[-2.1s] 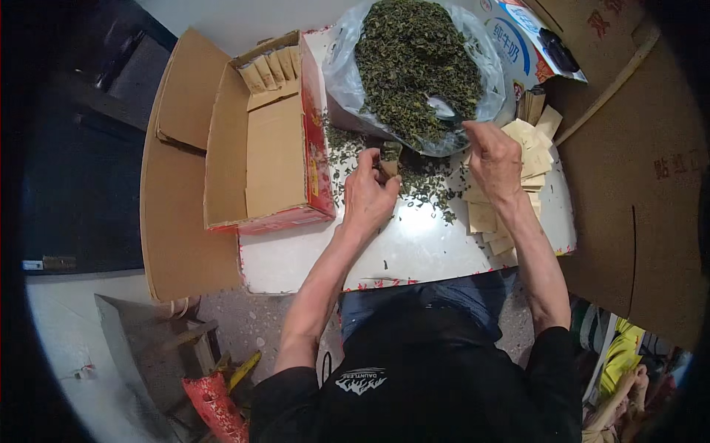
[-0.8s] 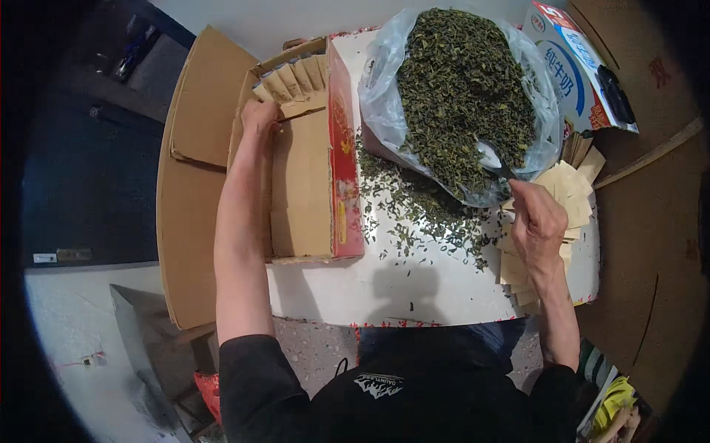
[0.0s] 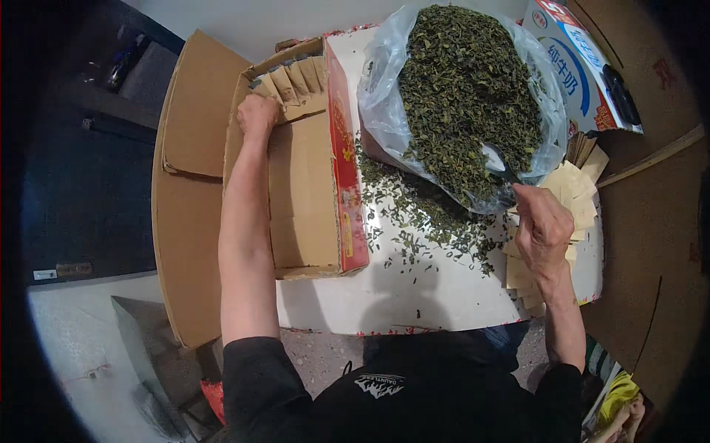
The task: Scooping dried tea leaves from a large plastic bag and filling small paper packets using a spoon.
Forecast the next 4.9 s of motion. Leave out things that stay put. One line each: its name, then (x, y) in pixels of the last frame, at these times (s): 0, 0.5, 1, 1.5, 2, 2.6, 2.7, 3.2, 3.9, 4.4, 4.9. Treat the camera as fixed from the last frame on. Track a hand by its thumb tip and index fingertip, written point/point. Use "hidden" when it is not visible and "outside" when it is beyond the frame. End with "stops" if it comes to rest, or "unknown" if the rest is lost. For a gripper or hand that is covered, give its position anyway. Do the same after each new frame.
metal spoon: (497, 165) (496, 158) (505, 146) (503, 141) (504, 146) (503, 154) (506, 155) (525, 153) (513, 151) (515, 152) (503, 158)
small brown paper packet: hidden hidden hidden (532, 241) (541, 247) (482, 247) (471, 246) (454, 235) (453, 230) stops
left hand: (272, 99)/(260, 105) (262, 102)/(254, 107) (279, 71)/(266, 53) (513, 251)/(516, 226) (524, 251)/(536, 216) (483, 262)/(476, 227) (477, 258)/(466, 224) (467, 248)/(449, 215) (460, 243)/(446, 211) stops
right hand: (528, 199)/(519, 187) (525, 189)/(519, 178) (534, 171)/(528, 158) (528, 151)/(524, 141) (529, 156)/(526, 141) (528, 170)/(522, 158) (536, 171)/(527, 157) (552, 160)/(548, 146) (538, 157)/(539, 149) (536, 154)/(540, 143) (513, 161)/(517, 156)

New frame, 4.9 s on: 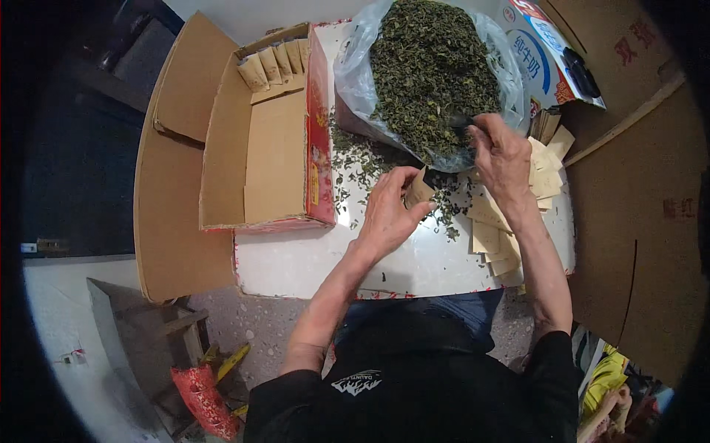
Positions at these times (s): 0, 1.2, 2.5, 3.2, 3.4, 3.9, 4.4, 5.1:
small brown paper packet: (418, 190) (412, 177) (420, 184) (428, 190) stops
left hand: (427, 205)/(414, 173) (420, 194)/(405, 161) (429, 203)/(416, 166) (430, 209)/(420, 175) stops
right hand: (474, 127)/(477, 122) (486, 136)/(485, 133) (464, 161)/(466, 148) (449, 179)/(450, 182) (449, 177)/(452, 176) (490, 144)/(491, 122) (486, 136)/(480, 126) (472, 129)/(471, 123)

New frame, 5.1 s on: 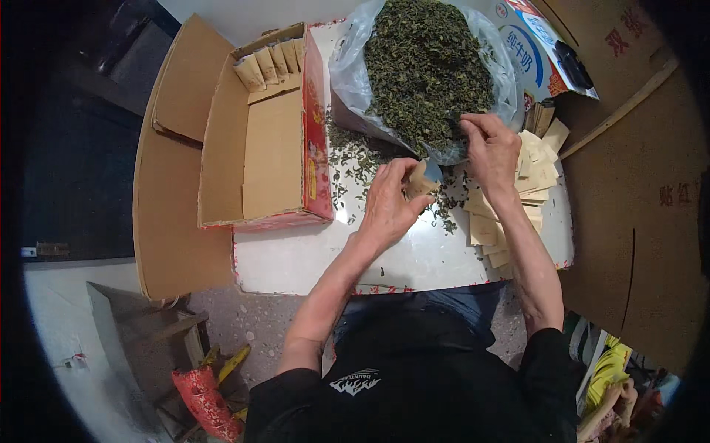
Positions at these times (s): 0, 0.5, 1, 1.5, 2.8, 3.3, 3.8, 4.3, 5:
metal spoon: (455, 121) (461, 117) (453, 151) (442, 159) (452, 140) (444, 136) (450, 133) (456, 146) (438, 158)
small brown paper packet: (422, 181) (414, 167) stops
left hand: (426, 199)/(414, 166) (420, 188)/(404, 154) (418, 184)/(402, 151) (421, 185)/(405, 152) (421, 186)/(402, 152) (419, 183)/(402, 151) (418, 183)/(401, 151) (420, 181)/(403, 149) (425, 184)/(405, 151)
right hand: (466, 122)/(465, 116) (485, 126)/(482, 123) (481, 158)/(479, 153) (471, 174)/(463, 166) (475, 146)/(470, 141) (461, 134)/(461, 130) (469, 132)/(468, 127) (483, 152)/(480, 146) (470, 182)/(457, 166)

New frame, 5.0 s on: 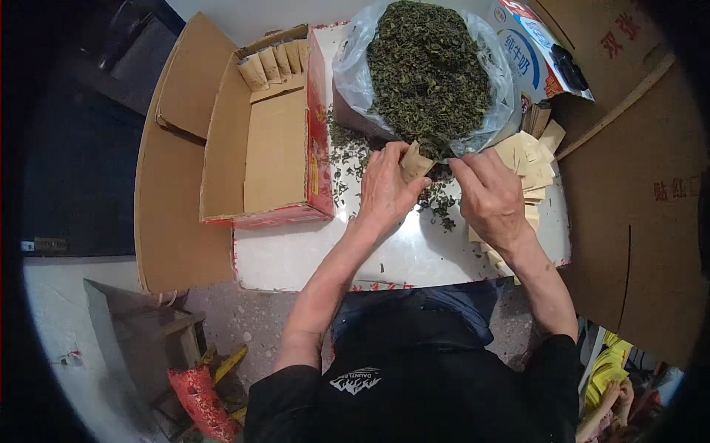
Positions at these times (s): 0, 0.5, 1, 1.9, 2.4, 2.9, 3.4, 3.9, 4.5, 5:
metal spoon: (437, 156) (435, 155) (439, 140) (453, 139) (454, 135) (452, 131) (447, 135) (446, 131) (472, 106) (488, 118)
small brown paper packet: (415, 163) (413, 165) (407, 164) (384, 154) (281, 95) (286, 63) (301, 61) (301, 61) hidden hidden
left hand: (424, 182)/(405, 150) (422, 182)/(403, 151) (420, 179)/(397, 150) (401, 169)/(368, 140) (320, 117)/(289, 85) (301, 69)/(282, 67) (311, 68)/(290, 58) (311, 68)/(290, 51) (311, 61)/(297, 46) (475, 212)/(483, 189)
right hand: (468, 179)/(456, 163) (468, 183)/(456, 163) (473, 168)/(463, 153) (492, 160)/(484, 150) (492, 153)/(487, 146) (490, 151)/(485, 143) (484, 155)/(479, 145) (484, 151)/(478, 143) (507, 122)/(505, 114) (520, 132)/(518, 125)

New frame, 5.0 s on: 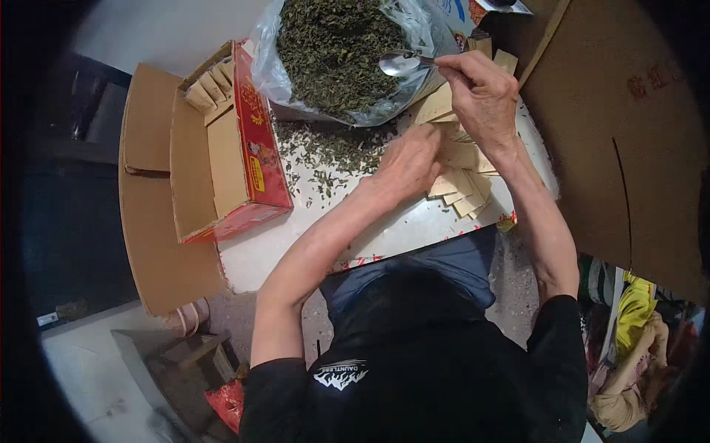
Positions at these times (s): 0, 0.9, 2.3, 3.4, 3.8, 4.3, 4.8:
metal spoon: (403, 64) (389, 61) (391, 68) (375, 105) (367, 107) (355, 113) (389, 79)
small brown paper packet: (457, 155) (431, 146) (364, 147) (347, 134) stops
left hand: (435, 165)/(437, 140) (425, 168)/(419, 136) (375, 165)/(359, 135) (361, 152)/(341, 126) stops
right hand: (444, 67)/(439, 60) (427, 65)/(422, 57) (400, 60)/(393, 53) (412, 100)/(404, 96) (409, 115)/(392, 111) (399, 137)/(379, 123) (429, 95)/(411, 87)

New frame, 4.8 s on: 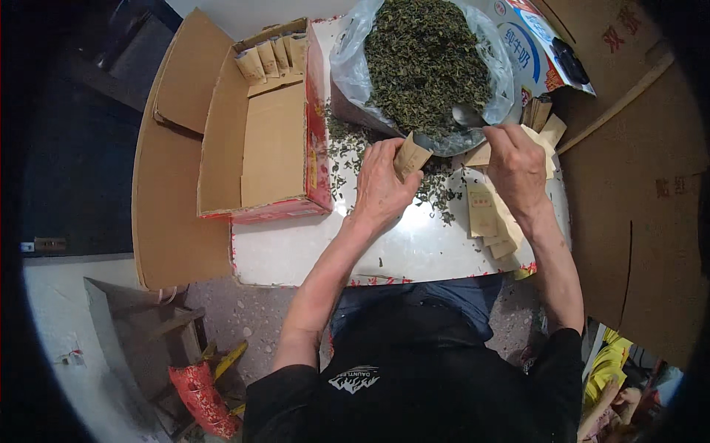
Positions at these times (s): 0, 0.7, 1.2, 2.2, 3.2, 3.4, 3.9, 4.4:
metal spoon: (468, 117) (455, 121) (454, 123) (451, 127) (436, 128) (436, 127) (434, 121) (442, 127)
small brown paper packet: (412, 155) (410, 155) (411, 154) (411, 147) (407, 148) (408, 147) (405, 152) (394, 156)
left hand: (415, 173)/(400, 141) (413, 172)/(400, 141) (414, 171)/(400, 140) (415, 167)/(399, 136) (413, 166)/(395, 137) (413, 164)/(394, 138) (411, 168)/(394, 138) (400, 171)/(380, 142)
right hand: (499, 144)/(487, 133) (470, 121)/(467, 113) (469, 117)/(464, 113) (478, 134)/(472, 128) (467, 162)/(457, 144) (467, 162)/(457, 143) (479, 155)/(462, 140) (483, 155)/(470, 141)

